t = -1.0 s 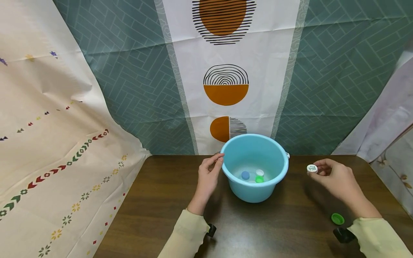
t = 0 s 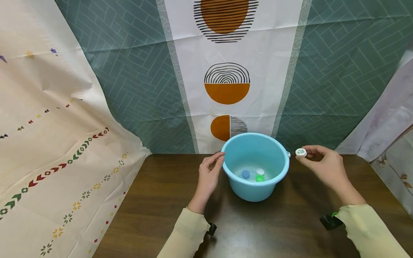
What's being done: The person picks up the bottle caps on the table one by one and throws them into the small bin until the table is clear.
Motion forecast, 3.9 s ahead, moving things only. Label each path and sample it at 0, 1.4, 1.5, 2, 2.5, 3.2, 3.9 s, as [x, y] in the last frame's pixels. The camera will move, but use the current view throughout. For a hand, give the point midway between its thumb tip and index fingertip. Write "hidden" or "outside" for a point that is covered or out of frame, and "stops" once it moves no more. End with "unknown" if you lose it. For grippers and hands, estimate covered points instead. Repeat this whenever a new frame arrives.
white bottle cap with green print: [301, 152] [277, 141] [275, 141] [264, 142] [258, 142] [254, 156] [253, 179]
right hand: [299, 154] [275, 141] [273, 141] [263, 142] [256, 143] [254, 142] [271, 144]

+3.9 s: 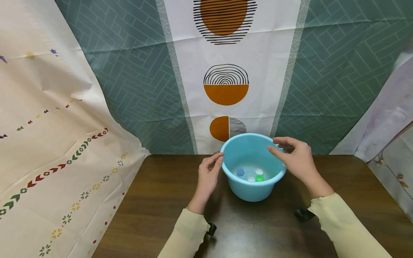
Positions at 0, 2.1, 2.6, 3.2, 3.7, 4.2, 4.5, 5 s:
lime green bottle cap: hidden hidden [330, 214] [325, 206] [321, 190] [316, 177] [315, 171] [312, 165]

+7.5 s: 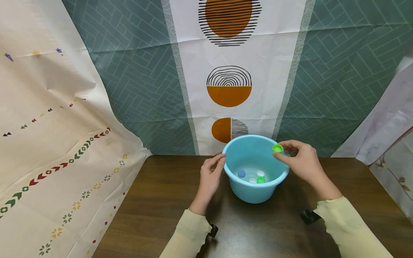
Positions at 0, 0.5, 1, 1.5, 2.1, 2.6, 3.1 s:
lime green bottle cap: [277, 148] [269, 147] [264, 148] [260, 149] [257, 148] [252, 180] hidden
right hand: [275, 150] [267, 148] [261, 149] [257, 150] stops

